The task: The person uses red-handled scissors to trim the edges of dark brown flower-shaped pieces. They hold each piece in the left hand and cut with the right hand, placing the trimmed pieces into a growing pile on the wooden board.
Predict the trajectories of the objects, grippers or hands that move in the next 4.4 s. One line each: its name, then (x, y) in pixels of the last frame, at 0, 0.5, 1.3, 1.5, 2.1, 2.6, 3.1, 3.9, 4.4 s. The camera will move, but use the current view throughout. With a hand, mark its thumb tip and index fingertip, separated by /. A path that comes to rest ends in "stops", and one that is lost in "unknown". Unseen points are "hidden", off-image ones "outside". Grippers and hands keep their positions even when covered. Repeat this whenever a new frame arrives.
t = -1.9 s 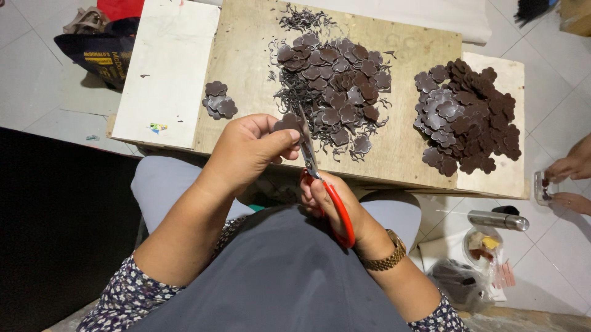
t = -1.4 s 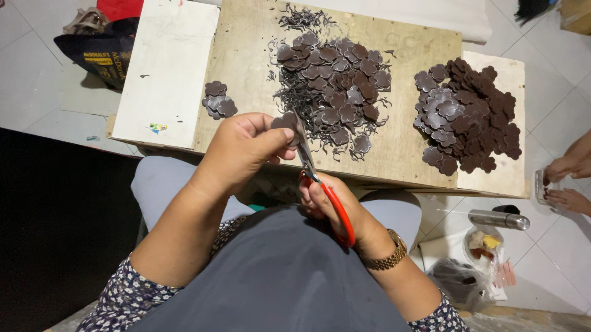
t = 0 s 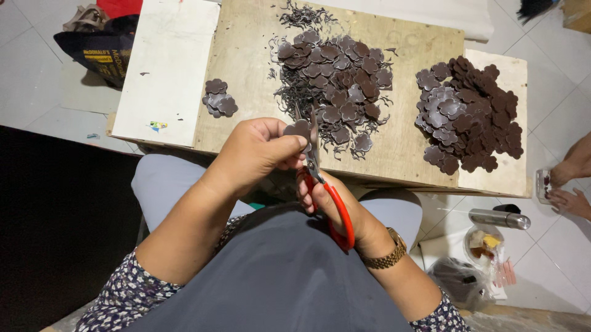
dark brown flower-shaped piece: (298, 132) (298, 132) (302, 135) (304, 139) (303, 136) (305, 135) (299, 133) (289, 132) (286, 129)
left hand: (300, 139)/(298, 148) (299, 138)/(300, 146) (304, 144)/(303, 147) (306, 145)/(307, 150) (308, 139)/(302, 144) (309, 139)/(304, 141) (302, 136)/(299, 137) (293, 131)/(291, 133) (293, 131)/(291, 134)
right hand: (316, 186)/(299, 192) (317, 183)/(304, 195) (318, 189)/(296, 181) (319, 189)/(297, 188) (320, 178)/(309, 195) (318, 174)/(315, 192) (318, 176)/(314, 194) (313, 180)/(318, 198) (311, 181)/(311, 199)

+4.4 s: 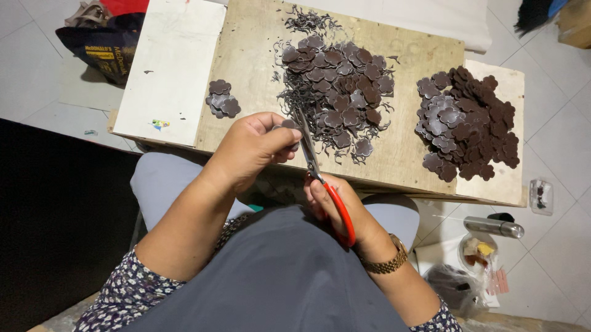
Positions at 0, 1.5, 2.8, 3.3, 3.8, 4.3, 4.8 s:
dark brown flower-shaped piece: (289, 131) (290, 128) (290, 129) (292, 130) (292, 128) (299, 134) (309, 139)
left hand: (296, 133)/(293, 137) (295, 134)/(294, 133) (294, 138)/(291, 141) (297, 138)/(292, 142) (295, 136)/(293, 140) (303, 141)/(302, 142) (309, 143)/(307, 145)
right hand: (313, 183)/(311, 202) (315, 180)/(316, 203) (315, 187)/(310, 204) (316, 184)/(313, 203) (316, 184)/(312, 202) (316, 186)/(306, 196) (323, 193)/(304, 198)

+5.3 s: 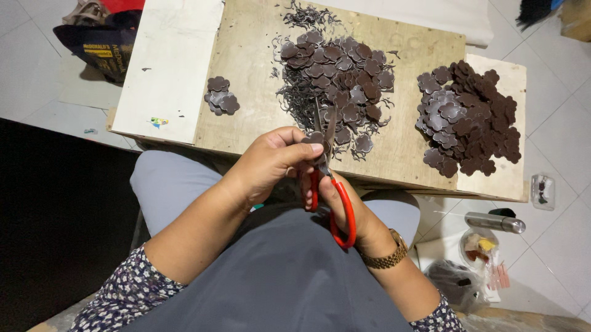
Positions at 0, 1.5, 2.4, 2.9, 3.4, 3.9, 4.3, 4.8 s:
red-handled scissors: (326, 174) (325, 129) (393, 149) (380, 137) (369, 128) (370, 130) (393, 124) (401, 124)
dark brown flower-shaped piece: (314, 144) (264, 158) (215, 89) (224, 95) stops
left hand: (315, 146)/(308, 152) (267, 155)/(270, 149) (276, 116)/(242, 68) (359, 142)/(348, 86) (349, 135)/(345, 122) (334, 137)/(337, 122) (355, 128)/(354, 105) (334, 119)/(342, 116)
right hand: (326, 180)/(308, 194) (322, 149)/(334, 127) (375, 145)/(384, 155) (361, 134)/(373, 145) (355, 127)/(367, 131) (354, 121)/(363, 120) (365, 115)/(377, 124) (368, 124)/(378, 130)

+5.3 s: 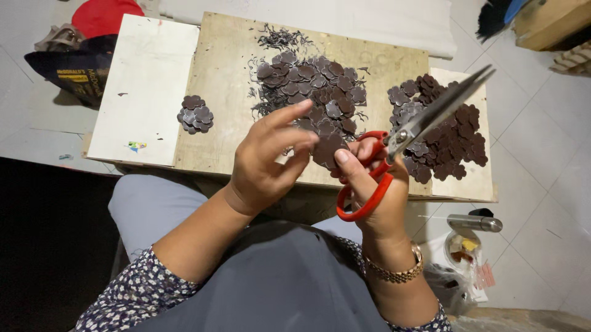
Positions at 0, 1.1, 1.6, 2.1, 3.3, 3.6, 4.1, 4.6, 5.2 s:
red-handled scissors: (392, 148) (325, 185) (326, 180) (325, 178) (315, 178) (313, 178) (314, 178) (318, 181) (320, 182)
dark brown flower-shaped piece: (330, 150) (307, 126) (313, 131) (309, 130) (295, 127) (294, 127) (296, 133) (301, 140) (306, 146)
left hand: (310, 148)/(309, 136) (301, 131)/(290, 124) (308, 135)/(295, 132) (306, 134)/(293, 134) (293, 133)/(277, 117) (294, 136)/(278, 119) (296, 140)/(282, 123) (302, 146)/(297, 140) (306, 147)/(304, 147)
right hand: (343, 155)/(360, 157) (311, 192)/(302, 183) (317, 184)/(304, 185) (320, 179)/(307, 194) (311, 185)/(311, 204) (309, 187)/(306, 202) (310, 185)/(307, 200) (312, 189)/(299, 193) (317, 187)/(297, 186)

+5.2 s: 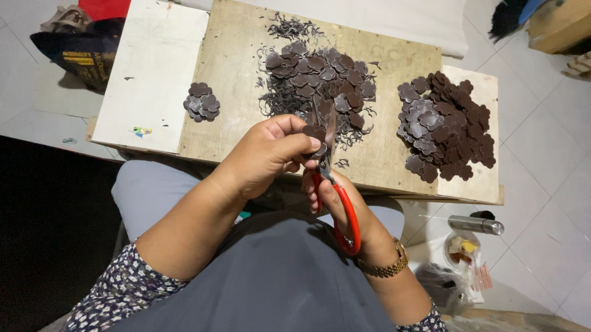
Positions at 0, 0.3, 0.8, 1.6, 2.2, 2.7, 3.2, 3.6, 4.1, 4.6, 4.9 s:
dark brown flower-shaped piece: (314, 139) (315, 141) (318, 141) (309, 136) (298, 136) (297, 135) (296, 129) stops
left hand: (313, 140)/(312, 140) (315, 137)/(312, 139) (317, 142)/(308, 145) (307, 139)/(306, 135) (303, 136)/(303, 144) (303, 138)/(301, 146) (298, 130)/(300, 136) stops
right hand: (324, 180)/(302, 179) (327, 186)/(301, 182) (324, 175)/(310, 187) (322, 176)/(318, 196) (321, 182)/(306, 197) (317, 180)/(308, 197) (317, 179)/(314, 199) (315, 183)/(307, 200) (314, 183)/(306, 198) (315, 180)/(311, 198) (314, 183)/(306, 199)

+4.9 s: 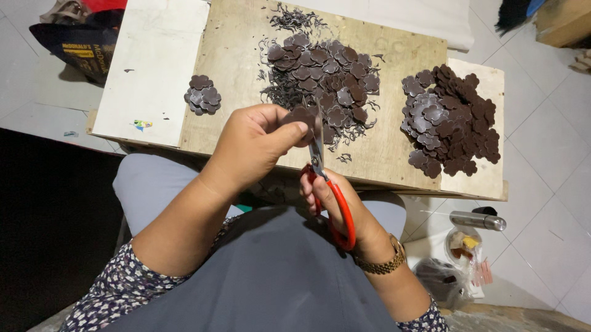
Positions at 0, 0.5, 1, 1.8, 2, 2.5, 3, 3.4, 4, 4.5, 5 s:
dark brown flower-shaped piece: (299, 122) (298, 122) (299, 123) (300, 127) (299, 126) (304, 132) (305, 134) (311, 142) (308, 137) (301, 134) (292, 126)
left hand: (302, 125)/(302, 133) (302, 127)/(302, 137) (303, 129)/(301, 136) (302, 132)/(301, 129) (301, 132)/(300, 129) (305, 139)/(305, 136) (304, 137)/(302, 136) (310, 143)/(307, 145) (308, 139)/(306, 141) (302, 136)/(300, 138) (295, 127)/(296, 127)
right hand: (316, 178)/(308, 194) (318, 177)/(308, 190) (317, 180)/(308, 192) (315, 182)/(305, 191) (316, 180)/(308, 192) (317, 184)/(301, 190) (318, 186)/(300, 177) (323, 179)/(304, 189) (321, 174)/(315, 194) (319, 176)/(315, 194) (316, 175)/(306, 189)

